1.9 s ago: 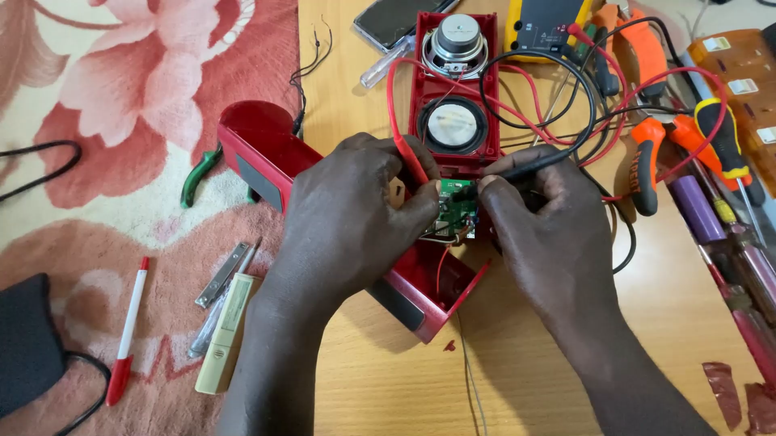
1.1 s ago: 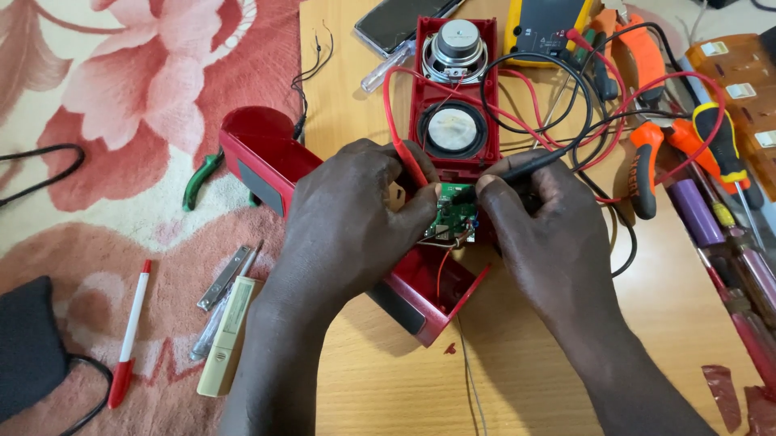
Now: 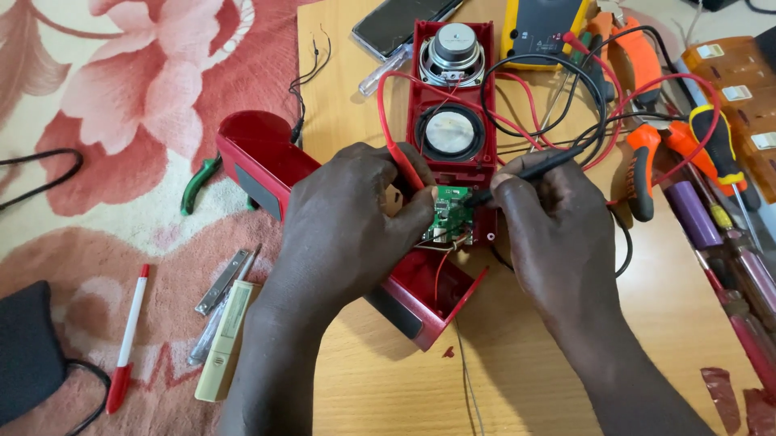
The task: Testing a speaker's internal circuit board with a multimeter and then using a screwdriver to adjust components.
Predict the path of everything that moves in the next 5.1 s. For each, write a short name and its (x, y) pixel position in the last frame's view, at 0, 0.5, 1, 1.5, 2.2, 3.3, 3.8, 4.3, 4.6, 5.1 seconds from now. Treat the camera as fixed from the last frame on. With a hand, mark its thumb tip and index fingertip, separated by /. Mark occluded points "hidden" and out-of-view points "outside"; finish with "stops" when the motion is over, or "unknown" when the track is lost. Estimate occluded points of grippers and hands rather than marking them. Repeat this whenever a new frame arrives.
red multimeter probe: (406, 167) (406, 168) (404, 168) (404, 168) (397, 160) (388, 150) (393, 151) (391, 148) (392, 148) (396, 153)
black multimeter probe: (521, 178) (526, 177) (527, 179) (535, 185) (554, 190) (550, 188) stops
left hand: (429, 195)/(419, 195) (427, 197)/(418, 198) (423, 196)/(421, 198) (423, 198)/(421, 196) (422, 186)/(415, 197) (412, 168)/(416, 174) (419, 171)/(420, 173) (423, 162)/(424, 170) stops
right hand: (504, 178)/(497, 180) (513, 176)/(505, 181) (525, 170)/(514, 191) (558, 142)/(522, 191) (588, 132)/(526, 186) (572, 134)/(518, 186) stops

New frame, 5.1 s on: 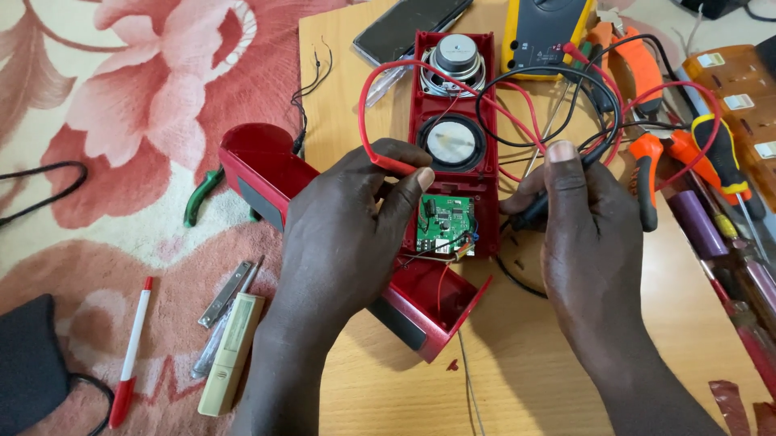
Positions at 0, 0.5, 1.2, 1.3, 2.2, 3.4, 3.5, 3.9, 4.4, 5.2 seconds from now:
red multimeter probe: (395, 166) (395, 165) (398, 169) (401, 171) stops
black multimeter probe: (546, 202) (545, 202) (551, 203) (551, 197) (527, 182) (524, 184) (523, 184) (516, 187) (521, 189) (541, 183)
left hand: (424, 170)/(425, 179) (426, 172)/(421, 188) (433, 181)/(398, 222) (440, 186)/(412, 210) (423, 197)/(416, 217) (434, 197)/(419, 209) (434, 198)/(412, 220) (425, 207)/(417, 210) (422, 204)/(402, 223) (433, 200)/(408, 218)
right hand: (567, 146)/(517, 199) (563, 146)/(514, 205) (596, 154)/(527, 196) (594, 141)/(529, 191) (502, 190)/(493, 182) (496, 193)/(489, 186) (497, 192)/(488, 187) (502, 190)/(489, 189) (503, 192)/(490, 192) (538, 176)/(518, 186)

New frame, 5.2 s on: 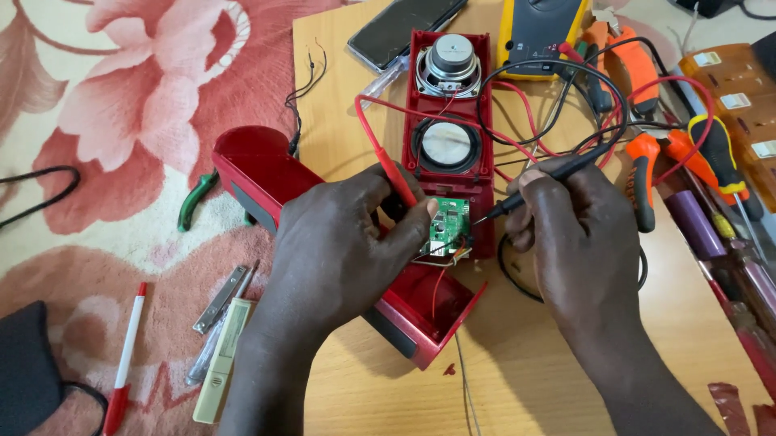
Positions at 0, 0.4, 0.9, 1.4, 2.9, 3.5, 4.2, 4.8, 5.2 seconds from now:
red multimeter probe: (396, 179) (398, 184) (397, 180) (401, 195) (411, 211) stops
black multimeter probe: (537, 185) (525, 189) (527, 187) (521, 178) (516, 188) stops
left hand: (427, 203)/(403, 221) (430, 208)/(387, 238) (427, 202)/(404, 221) (425, 217)/(430, 217) (442, 228)/(444, 218) stops
right hand: (534, 178)/(514, 188) (515, 184)/(500, 189) (510, 185)/(496, 191) (506, 185)/(496, 178) (496, 201)/(489, 194) stops

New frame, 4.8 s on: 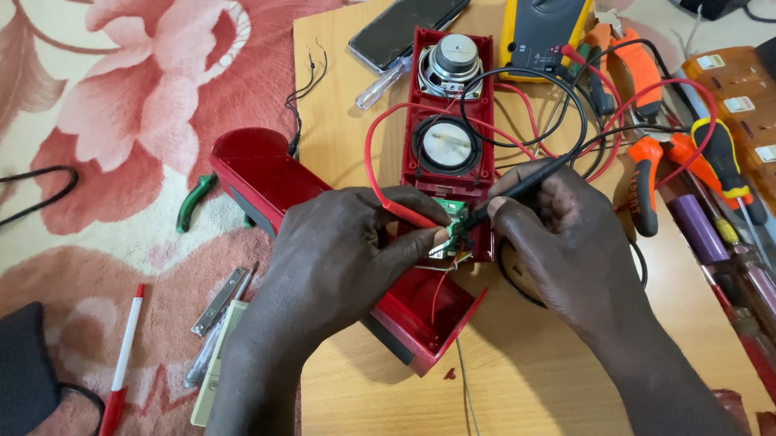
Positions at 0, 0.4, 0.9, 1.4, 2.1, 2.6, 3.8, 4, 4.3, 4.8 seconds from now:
left hand: (442, 231)/(446, 223) (445, 232)/(446, 223) (427, 224)/(419, 241) (440, 234)/(447, 223) (444, 235)/(446, 225) (445, 233)/(446, 224) (442, 232)/(444, 228) stops

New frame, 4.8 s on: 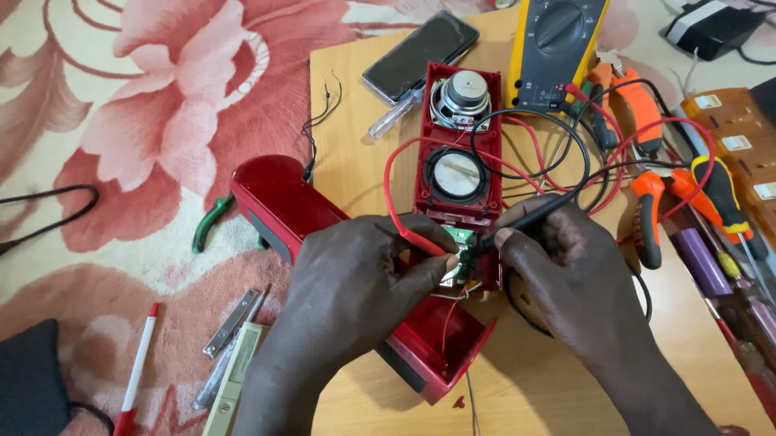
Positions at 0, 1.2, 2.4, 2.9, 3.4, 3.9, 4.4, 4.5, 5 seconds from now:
red multimeter probe: (424, 243) (427, 237) (421, 234) (417, 228) stops
black multimeter probe: (524, 223) (550, 232) (547, 232) stops
left hand: (450, 261)/(453, 252) (453, 239)/(451, 234) (439, 247)/(449, 239) (439, 242)/(439, 237) (436, 242)/(439, 239) (430, 242)/(437, 242) (424, 243)/(431, 241) (424, 244)/(431, 246) (426, 241)/(436, 234)
right hand: (504, 234)/(496, 231) (531, 230)/(535, 227) (535, 229)/(536, 226) (532, 229)/(534, 226) (531, 229)/(532, 225) stops

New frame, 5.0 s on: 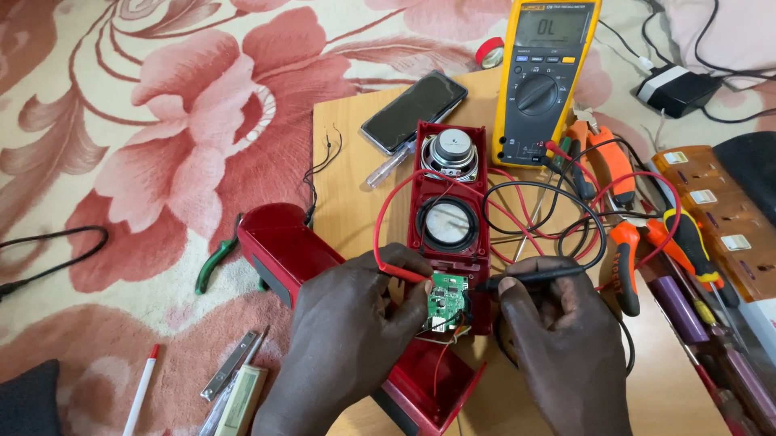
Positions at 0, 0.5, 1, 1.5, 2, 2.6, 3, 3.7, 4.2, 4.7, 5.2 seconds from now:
left hand: (417, 290)/(426, 282) (417, 281)/(420, 278) (423, 285)/(436, 272) (427, 286)/(439, 269) (421, 288)/(436, 271) (422, 286)/(435, 270) (423, 288)/(436, 272) (420, 287)/(436, 275) (420, 286)/(436, 270) (421, 293)/(436, 276) (424, 296)/(438, 284)
right hand: (511, 278)/(512, 273) (510, 280)/(511, 275) (509, 280)/(508, 275) (507, 280)/(506, 275) (507, 282)/(505, 277) (507, 282)/(506, 277) (506, 280)/(504, 277) (508, 279)/(504, 277) (508, 278)/(505, 278) (509, 279)/(505, 279) (501, 287)/(497, 281)

